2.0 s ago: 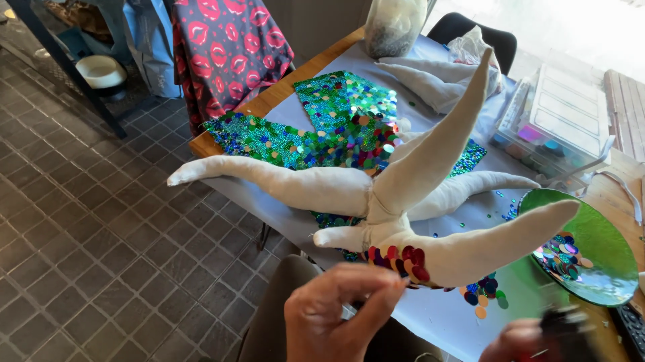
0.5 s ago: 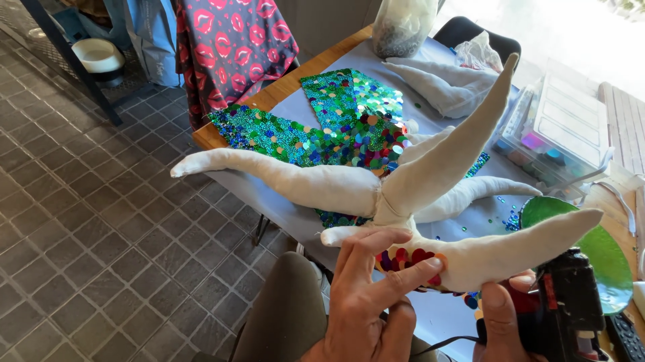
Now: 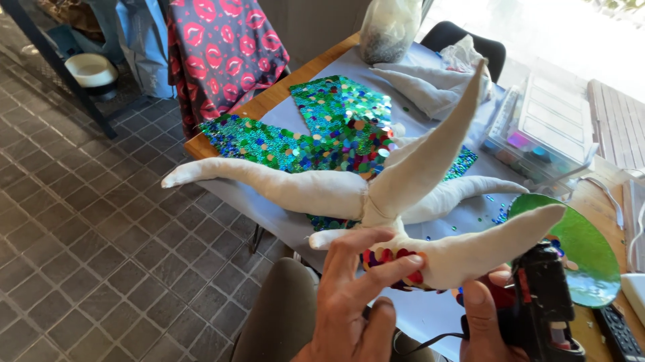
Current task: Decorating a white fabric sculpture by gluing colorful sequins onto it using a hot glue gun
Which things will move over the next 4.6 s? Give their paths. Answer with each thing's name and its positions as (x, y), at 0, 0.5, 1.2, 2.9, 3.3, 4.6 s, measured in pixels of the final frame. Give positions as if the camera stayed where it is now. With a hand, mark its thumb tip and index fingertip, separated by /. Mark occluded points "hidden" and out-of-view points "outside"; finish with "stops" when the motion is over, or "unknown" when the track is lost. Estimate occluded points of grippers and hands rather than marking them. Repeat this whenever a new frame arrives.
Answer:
black hot glue gun: hidden outside outside outside outside (431, 356)
orange sequin: (420, 259) (407, 261) stops
dark purple sequin: hidden hidden hidden hidden (441, 344) (404, 331)
left hand: (378, 299)/(419, 263) (461, 325)/(465, 327) (461, 274)/(473, 276) (484, 296)/(500, 299) (434, 346)/(429, 333) (398, 346)/(400, 325)

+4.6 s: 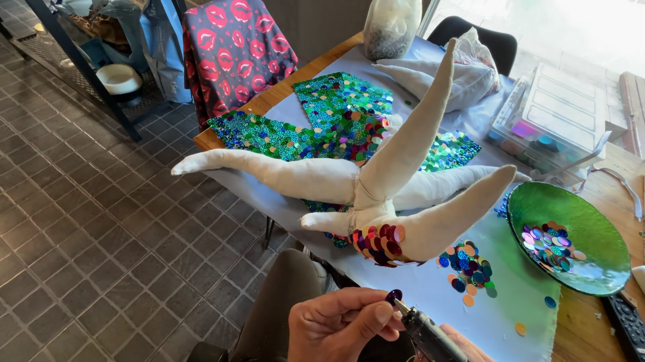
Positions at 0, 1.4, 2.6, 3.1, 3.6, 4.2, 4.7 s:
black hot glue gun: (433, 339) (534, 249) (530, 253) (533, 253) (524, 251) (632, 322) (603, 344)
dark purple sequin: (394, 297) (398, 244) (401, 250) (397, 251) (392, 252) stops
left hand: (387, 309)/(391, 293) (391, 257)/(385, 246) (360, 273)/(387, 245) (360, 275)/(389, 253) (343, 279)/(356, 267) (424, 313)/(437, 326) (437, 262)/(434, 267)
right hand: (441, 325)/(419, 339) (433, 242)/(481, 234) (453, 239)/(486, 238) (453, 240)/(485, 240) (450, 236)/(482, 239) (584, 298)/(562, 292) (562, 319)/(536, 313)

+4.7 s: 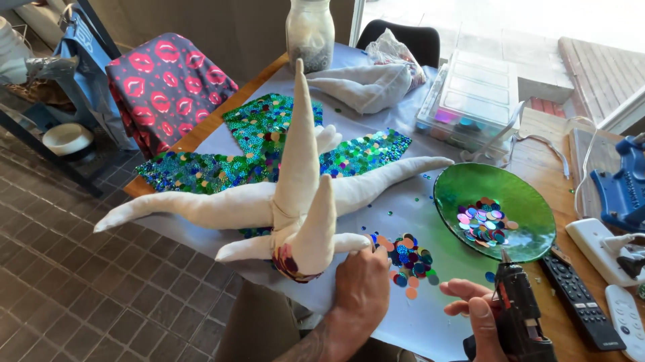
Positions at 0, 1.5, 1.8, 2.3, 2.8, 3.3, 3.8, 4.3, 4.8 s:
black hot glue gun: (518, 312) hidden (389, 350) (365, 354) (367, 349) (371, 342) (414, 313) (420, 290) (396, 249)
blue sequin: hidden (377, 338) (309, 330) (299, 333) (305, 323) (310, 317) (289, 316) (272, 309) (271, 294)
left hand: (383, 260)/(380, 265) (371, 339)/(376, 333) (301, 334)/(305, 327) (290, 347)/(287, 333) (298, 337)/(298, 325) (303, 330)/(305, 322) (283, 324)/(284, 319) (269, 311)/(265, 328) (266, 299)/(263, 315)

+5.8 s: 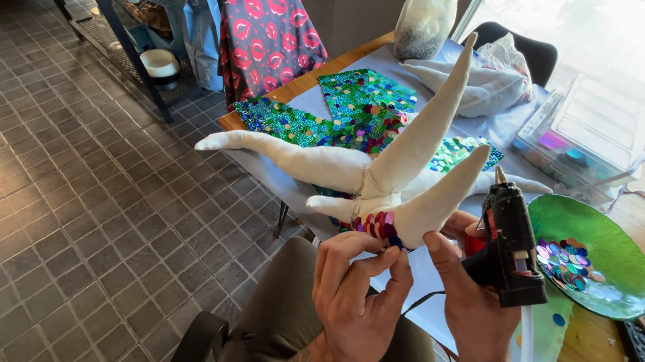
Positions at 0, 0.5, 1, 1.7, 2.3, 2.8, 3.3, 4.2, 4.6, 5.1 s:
black hot glue gun: (507, 241) (509, 241) (505, 246) (531, 277) outside outside outside outside outside outside
white horned fabric sculpture: (381, 191) (381, 192) (385, 191) (397, 194) (381, 194) stops
red sequin: hidden hidden hidden hidden hidden hidden hidden hidden (526, 306) (420, 309)
left hand: (395, 243)/(394, 257) (403, 248)/(400, 248) (396, 245)/(378, 176) (405, 251)/(392, 180) (461, 281)/(466, 287) (476, 258)/(487, 255) (468, 254)/(500, 243) (505, 266)/(510, 267) (520, 308)/(536, 300) (415, 316)/(417, 299)
right hand: (433, 242)/(467, 235) (436, 239)/(466, 233) (433, 239)/(463, 235) (476, 265)/(490, 251) (561, 329)/(539, 322) (550, 335)/(545, 340) (551, 342)/(527, 336) (551, 343)/(527, 339) outside/(533, 360) outside

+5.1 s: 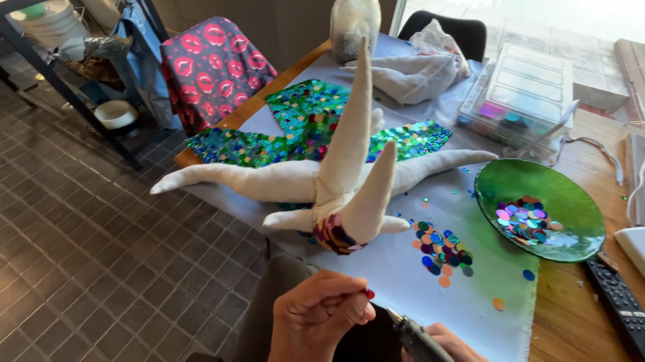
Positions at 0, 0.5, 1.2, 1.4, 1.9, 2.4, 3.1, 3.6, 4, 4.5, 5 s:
black hot glue gun: (419, 342) (407, 336) (400, 334) (401, 336) (401, 336) (449, 281) (417, 281) (408, 279) (406, 281) (453, 294) (478, 314)
red sequin: (370, 294) (358, 302) (359, 302) (358, 303) (356, 298) (352, 260) (352, 258) (349, 251) (352, 247) (353, 240) (361, 247)
left hand: (366, 302)/(367, 285) (357, 311)/(353, 299) (359, 311)/(350, 315) (357, 314)/(348, 315) (351, 310)/(347, 308) (362, 262)/(340, 260) (355, 264)/(324, 264) (334, 263)/(292, 179) (350, 254)/(311, 177) (353, 240)/(311, 171) (353, 248)/(316, 175)
right hand: outside/(407, 351) (390, 349)/(400, 347) (392, 343)/(397, 352) (389, 346)/(395, 356) (393, 344)/(396, 349) (406, 267)/(414, 269) (367, 259)/(389, 264) (361, 252)/(384, 257) (363, 249)/(389, 259) (401, 265)/(429, 272) (421, 286)/(451, 293)

